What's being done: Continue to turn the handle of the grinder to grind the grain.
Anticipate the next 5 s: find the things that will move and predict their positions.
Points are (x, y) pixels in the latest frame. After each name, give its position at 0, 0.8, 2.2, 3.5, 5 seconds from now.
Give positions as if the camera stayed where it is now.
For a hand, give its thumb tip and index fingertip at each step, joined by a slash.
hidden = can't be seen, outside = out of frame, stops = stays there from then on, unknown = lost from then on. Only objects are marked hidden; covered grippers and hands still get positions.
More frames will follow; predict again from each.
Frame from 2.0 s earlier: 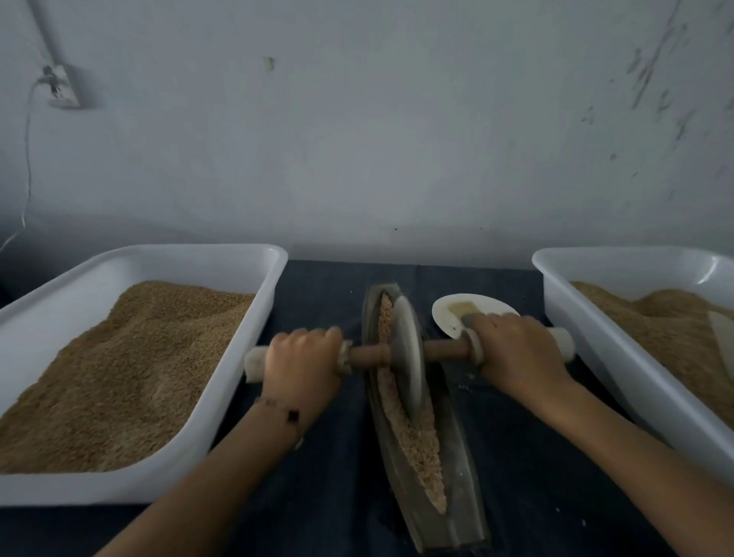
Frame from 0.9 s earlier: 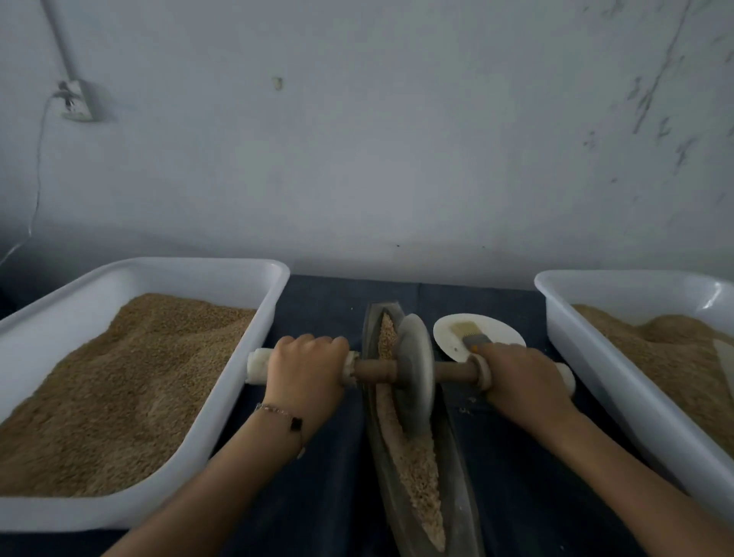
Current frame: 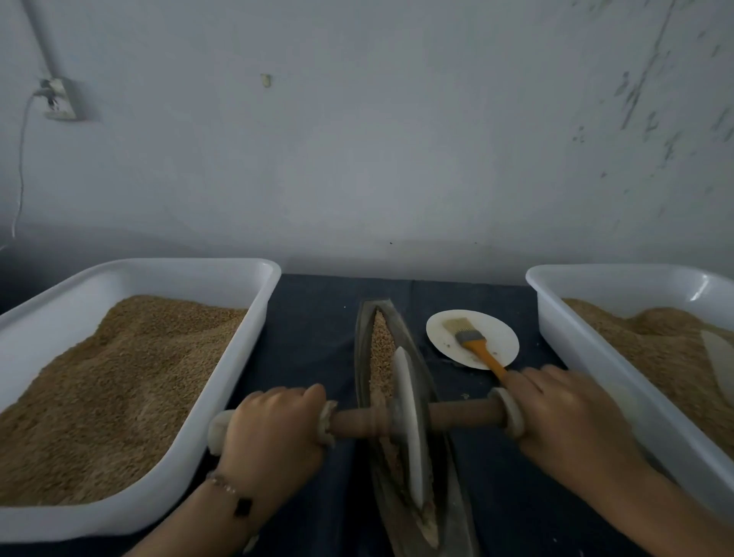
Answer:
metal grinding wheel with wooden handles: (411, 420) (421, 426) (406, 411) (410, 395) (407, 367)
left hand: (335, 414)/(323, 414) (342, 434)/(333, 423) (345, 406)/(331, 413) (331, 403)/(329, 405) (326, 364)/(330, 368)
right hand: (525, 433)/(516, 413) (485, 453)/(480, 428) (473, 421)/(467, 405) (473, 409)/(471, 395) (464, 373)/(468, 364)

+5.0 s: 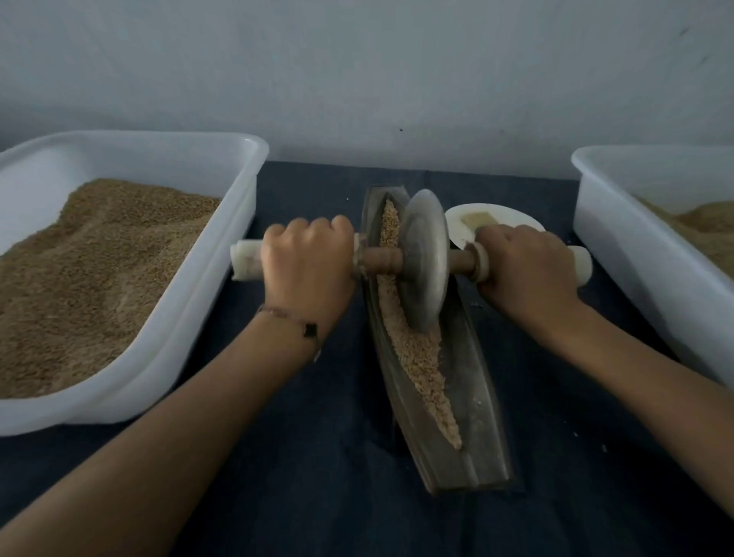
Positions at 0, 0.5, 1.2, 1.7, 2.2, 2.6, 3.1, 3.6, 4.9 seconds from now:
metal grinding wheel with wooden handles: (422, 261) (446, 315) (415, 259) (439, 306) (425, 302) (402, 248) (447, 348) (402, 250) (400, 241)
left hand: (326, 256)/(331, 258) (338, 312)/(331, 316) (326, 253)/(325, 255) (347, 285)/(336, 294) (339, 292)/(324, 305) (325, 252)/(318, 259) (318, 355)/(303, 370) (317, 264)/(314, 266) (312, 246)/(310, 251)
right hand: (486, 270)/(494, 259) (520, 330)/(535, 319) (489, 262)/(500, 255) (507, 316)/(509, 304) (508, 312)/(515, 300) (484, 236)/(490, 234) (567, 307)/(564, 314) (487, 228)/(498, 231) (488, 220)/(492, 219)

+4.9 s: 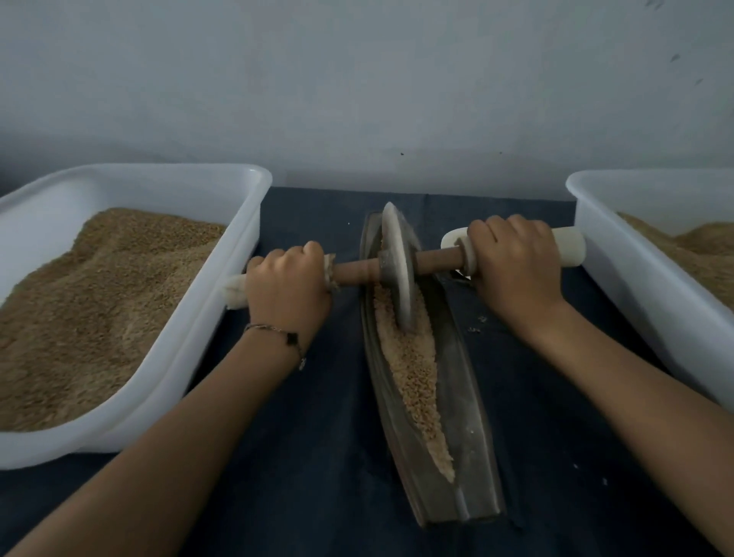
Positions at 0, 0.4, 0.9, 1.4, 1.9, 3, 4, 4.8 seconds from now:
metal grinding wheel with wooden handles: (397, 266) (422, 335) (421, 317) (411, 285) (432, 358) (433, 369) (419, 356) (398, 246)
left hand: (311, 272)/(309, 278) (316, 337)/(302, 344) (303, 286)/(302, 313) (297, 288)/(301, 292) (304, 341)/(300, 363) (301, 401)/(295, 394) (315, 385)/(300, 383) (329, 239)/(318, 248)
right hand: (483, 245)/(486, 245) (527, 314)/(533, 315) (517, 294)/(525, 304) (499, 279)/(503, 274) (545, 351)/(556, 346) (554, 347)/(567, 354) (530, 329)/(545, 331) (479, 246)/(484, 239)

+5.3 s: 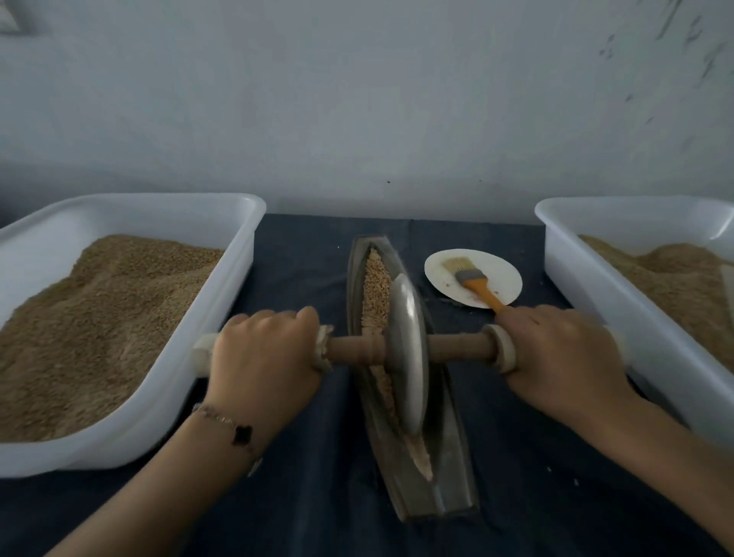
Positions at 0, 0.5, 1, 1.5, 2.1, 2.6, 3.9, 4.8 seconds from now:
metal grinding wheel with wooden handles: (407, 350) (390, 313) (402, 299) (413, 374) (387, 294) (409, 375) (414, 380) (405, 355)
left hand: (318, 359)/(306, 353) (314, 306)/(305, 314) (324, 285)/(316, 287) (351, 371)/(336, 366) (335, 292)/(323, 302) (323, 392)/(306, 388) (308, 426)/(308, 400) (330, 355)/(312, 364)
right hand: (513, 360)/(517, 350) (487, 321)/(489, 305) (447, 312)/(451, 301) (477, 373)/(479, 368) (442, 294)/(443, 284) (496, 379)/(491, 362) (504, 391)/(498, 374) (489, 366)/(485, 346)

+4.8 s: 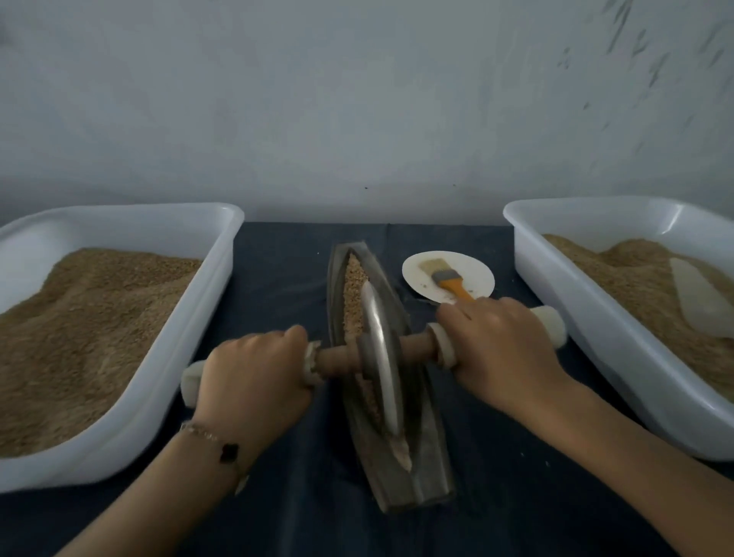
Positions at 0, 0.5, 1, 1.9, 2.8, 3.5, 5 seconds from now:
metal grinding wheel with wooden handles: (382, 355) (376, 330) (364, 318) (369, 303) (388, 346) (372, 321) (378, 357)
left hand: (309, 359)/(291, 368) (308, 322)/(294, 331) (303, 321)/(290, 329) (299, 300)/(288, 310) (288, 365)/(286, 364) (289, 335)/(287, 334) (285, 389)/(276, 386)
right hand: (462, 361)/(456, 342) (439, 332)/(440, 319) (437, 313)/(432, 299) (430, 303)/(437, 294) (449, 337)/(460, 336) (442, 315)/(445, 308) (455, 324)/(461, 329)

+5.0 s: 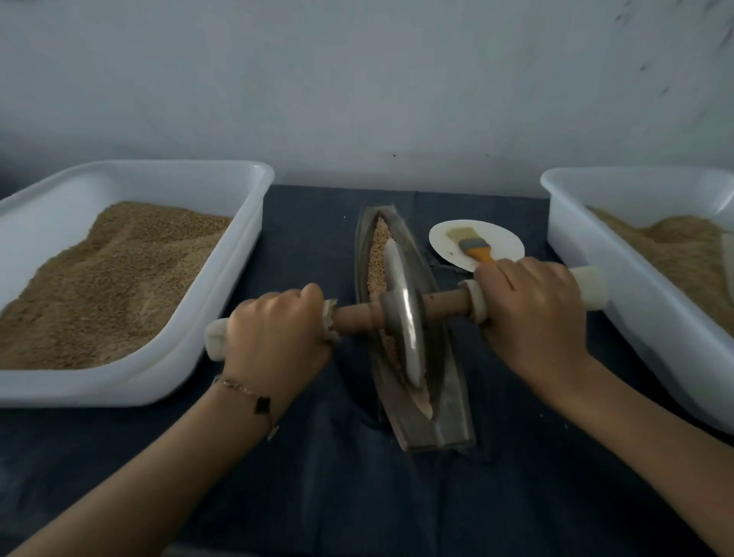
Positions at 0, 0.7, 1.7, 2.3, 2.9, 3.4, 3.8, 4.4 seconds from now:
metal grinding wheel with wooden handles: (405, 311) (404, 279) (410, 306) (401, 269) (414, 311) (398, 247) (409, 329) (390, 255)
left hand: (313, 337)/(306, 330) (318, 291)/(314, 288) (318, 316)/(314, 310) (333, 269)/(320, 264) (316, 309)/(313, 315) (333, 238)/(324, 239) (312, 358)/(307, 348) (325, 257)/(315, 262)
right hand: (484, 285)/(490, 289) (473, 268)/(478, 265) (493, 303)/(497, 301) (476, 275)/(475, 261) (495, 313)/(498, 299) (470, 246)/(473, 241) (531, 320)/(513, 307) (480, 241)/(474, 234)

